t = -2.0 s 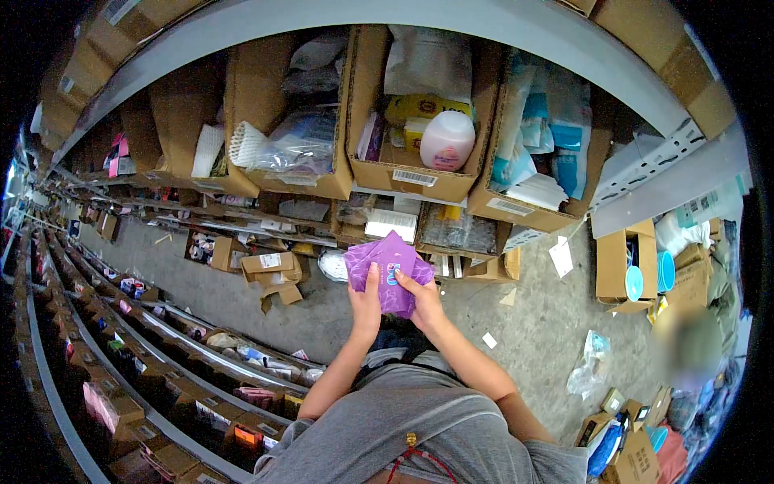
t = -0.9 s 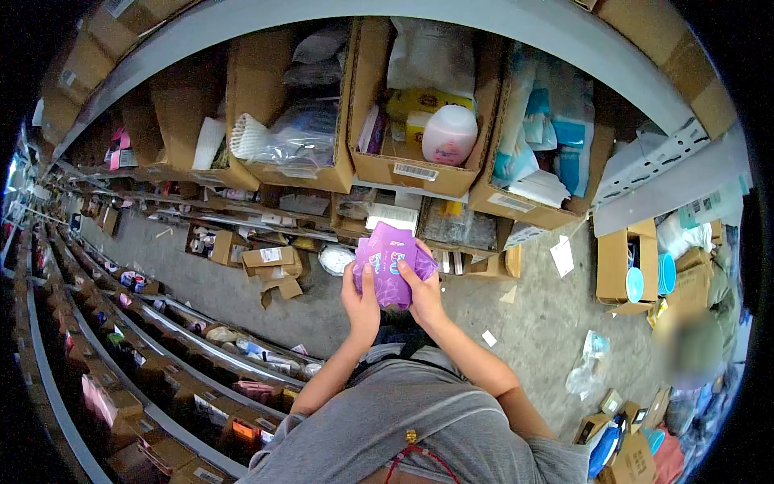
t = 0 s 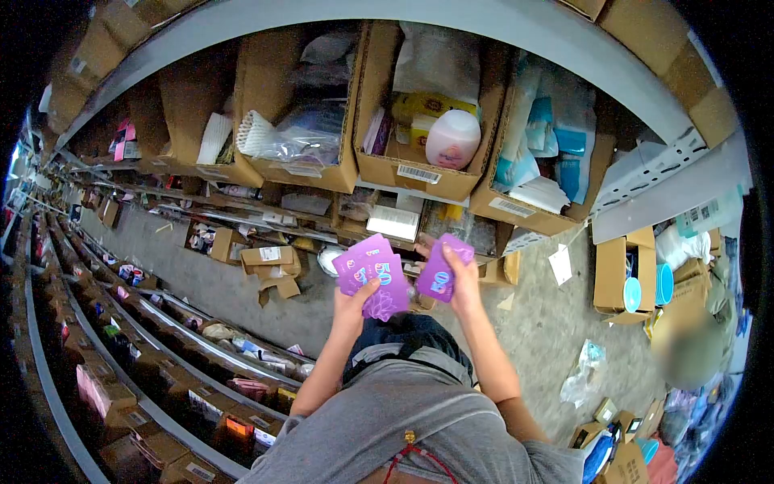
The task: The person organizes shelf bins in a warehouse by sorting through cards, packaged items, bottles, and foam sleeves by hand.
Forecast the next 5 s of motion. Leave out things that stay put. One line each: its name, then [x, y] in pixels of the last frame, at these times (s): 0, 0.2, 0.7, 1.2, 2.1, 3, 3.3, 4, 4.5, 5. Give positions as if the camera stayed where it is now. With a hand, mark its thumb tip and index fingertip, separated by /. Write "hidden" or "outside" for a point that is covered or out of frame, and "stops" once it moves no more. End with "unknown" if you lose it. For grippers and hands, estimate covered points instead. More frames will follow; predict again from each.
stack of purple cards: [377, 278] [395, 281] [390, 284] [392, 278] [390, 279] [400, 285] [392, 267] [394, 285] [389, 293] [395, 283]
left hand: [376, 281]/[370, 268] [383, 282]/[380, 270] [401, 284]/[393, 270] [405, 282]/[401, 273] [384, 285]/[394, 270] [397, 300]/[409, 283] [389, 264]/[398, 256] [389, 284]/[411, 274] [380, 275]/[405, 269] [376, 259]/[411, 267]
right hand: [444, 247]/[439, 236] [426, 261]/[420, 255] [401, 262]/[402, 248] [412, 264]/[420, 245] [438, 266]/[405, 240] [443, 252]/[403, 248] [429, 234]/[389, 227] [408, 252]/[380, 236] [419, 251]/[392, 256] [415, 255]/[397, 248]

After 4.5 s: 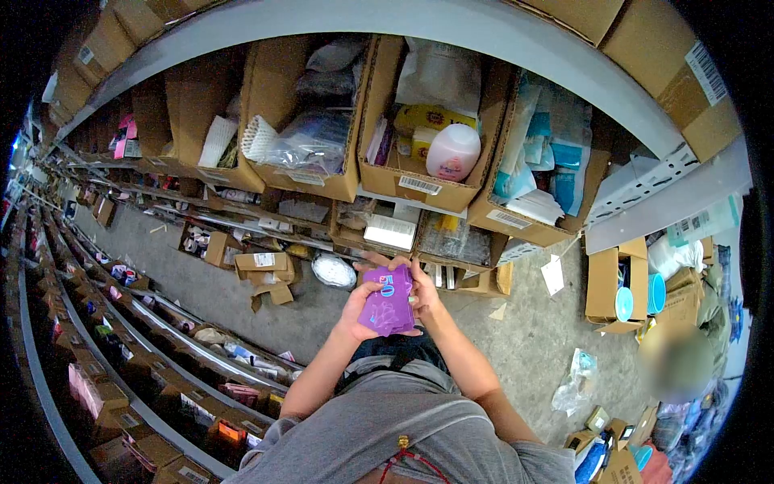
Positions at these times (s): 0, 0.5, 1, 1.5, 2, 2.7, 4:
stack of purple cards: [388, 300] [393, 291] [404, 295] [419, 306] [427, 317] [385, 243] [389, 145]
left hand: [379, 283]/[404, 277] [375, 267]/[409, 276] [380, 273]/[428, 280] [388, 303]/[450, 299] [393, 323]/[441, 308] [409, 263]/[383, 228] [401, 237]/[372, 195]
right hand: [418, 260]/[391, 265] [414, 264]/[396, 256] [458, 273]/[420, 270] [469, 280]/[440, 286] [466, 269]/[445, 291] [395, 268]/[411, 226] [383, 117]/[399, 128]

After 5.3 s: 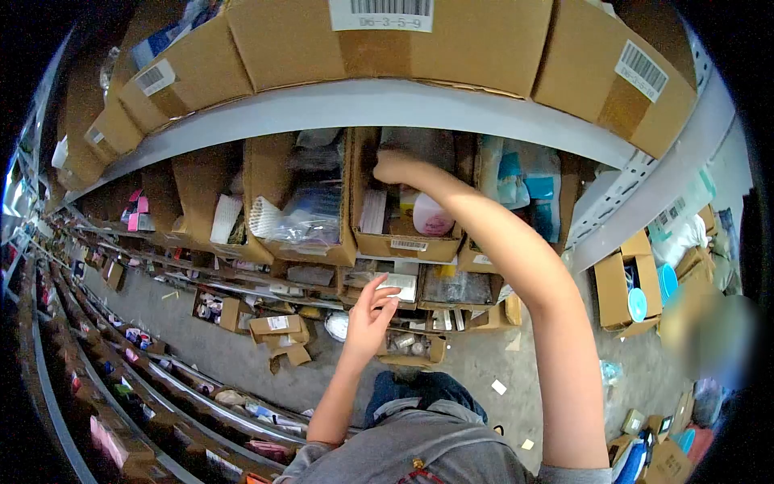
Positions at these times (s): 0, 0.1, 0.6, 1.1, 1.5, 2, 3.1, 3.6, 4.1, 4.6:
single purple card: hidden hidden hidden hidden [295, 166] [386, 204] [381, 204] hidden hidden hidden
left hand: [395, 300]/[386, 276] [382, 297]/[378, 275] [317, 183]/[314, 182] [319, 182]/[312, 180] [266, 192]/[259, 186] [378, 233]/[368, 224] [363, 256]/[358, 238] [369, 262]/[358, 237] stops
right hand: [383, 177]/[386, 173] [388, 166]/[393, 162] [436, 246]/[431, 238] [467, 280]/[461, 274] [456, 271]/[450, 267] [393, 166]/[411, 149] [376, 208]/[395, 188] [371, 190]/[389, 170] [374, 197]/[396, 188] [390, 229]/[392, 197]

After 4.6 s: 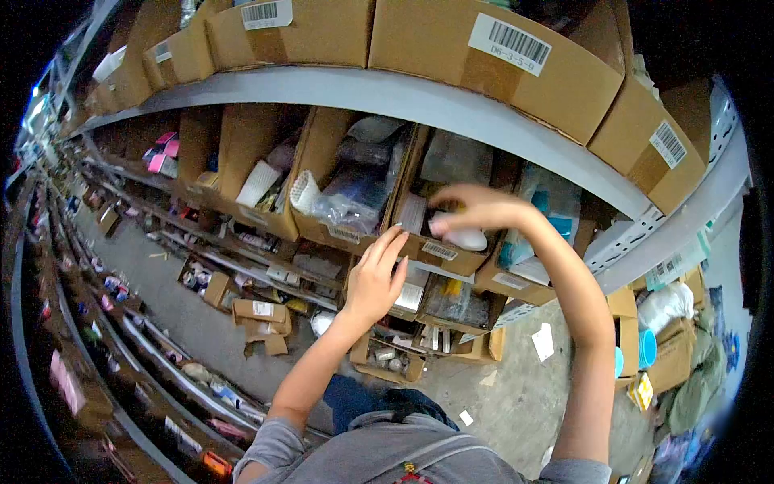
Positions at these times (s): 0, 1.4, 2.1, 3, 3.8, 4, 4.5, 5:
stack of purple cards: hidden hidden hidden hidden [324, 293] [331, 302] [330, 308] [449, 205]
left hand: [405, 261]/[404, 234] [287, 293]/[295, 272] [288, 302]/[297, 284] [294, 307]/[304, 294] [318, 349]/[297, 222] [331, 348]/[316, 231] [335, 358]/[318, 237] [345, 303]/[327, 199]
right hand: [436, 229]/[436, 203] [389, 135]/[391, 125] [380, 151]/[386, 145] [362, 167]/[367, 151] [334, 295]/[333, 274] [345, 298]/[341, 277] [349, 309]/[335, 285] [445, 200]/[470, 213]

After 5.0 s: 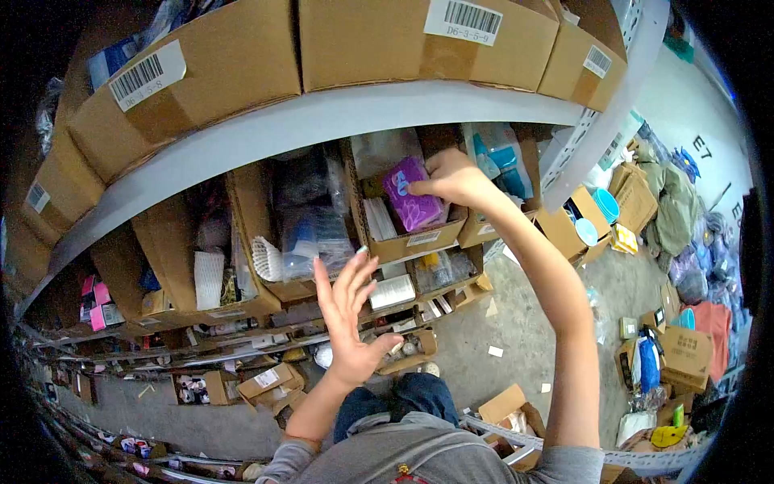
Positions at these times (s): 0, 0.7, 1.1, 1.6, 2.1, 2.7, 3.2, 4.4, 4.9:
stack of purple cards: [414, 195] [400, 202] [389, 188] [384, 208] stops
left hand: [408, 347]/[312, 259] [376, 310]/[336, 262] [389, 307]/[356, 261] [406, 302]/[375, 261] [413, 302]/[390, 263] [409, 309]/[390, 273] [397, 314]/[381, 283] [325, 354]/[319, 324] [326, 352]/[321, 323]
right hand: [410, 192]/[434, 191] [389, 201]/[409, 183] [384, 183]/[404, 184] [374, 209]/[394, 210] [378, 208]/[397, 202] [385, 183]/[413, 214] [372, 186]/[379, 192] [280, 175]/[280, 162] [272, 181]/[270, 161]

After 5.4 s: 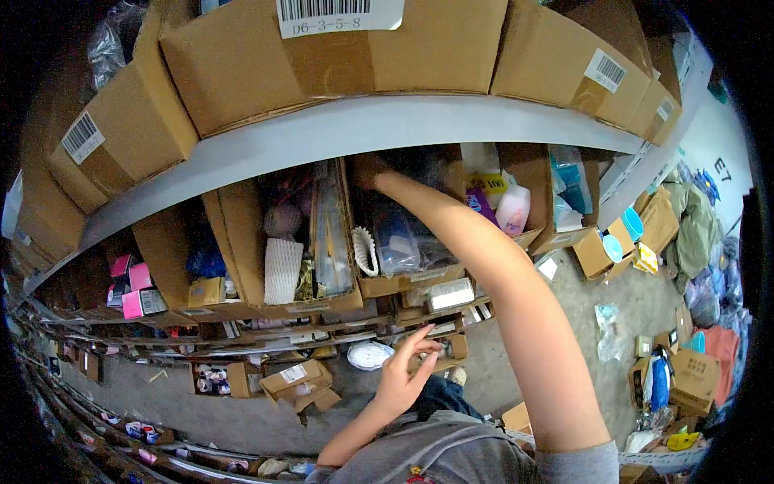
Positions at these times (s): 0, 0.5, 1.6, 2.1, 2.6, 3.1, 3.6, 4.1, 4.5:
stack of purple cards: hidden [417, 209] [543, 336] [512, 311] [535, 277] [462, 168] [453, 171] [464, 176] [454, 176]
left hand: [434, 356]/[429, 327] [435, 316]/[438, 289] [537, 329]/[551, 334] [524, 314]/[517, 300] [545, 301]/[528, 265] [503, 300]/[489, 274] [512, 303]/[500, 277] [528, 253]/[518, 219] [536, 226]/[513, 222]
right hand: [338, 178]/[341, 149] [429, 195]/[431, 157] [564, 298]/[529, 334] [526, 304]/[525, 294] [548, 264]/[538, 260] [467, 155]/[465, 138] [459, 178]/[452, 152] [467, 182]/[462, 165] [461, 181]/[454, 163]

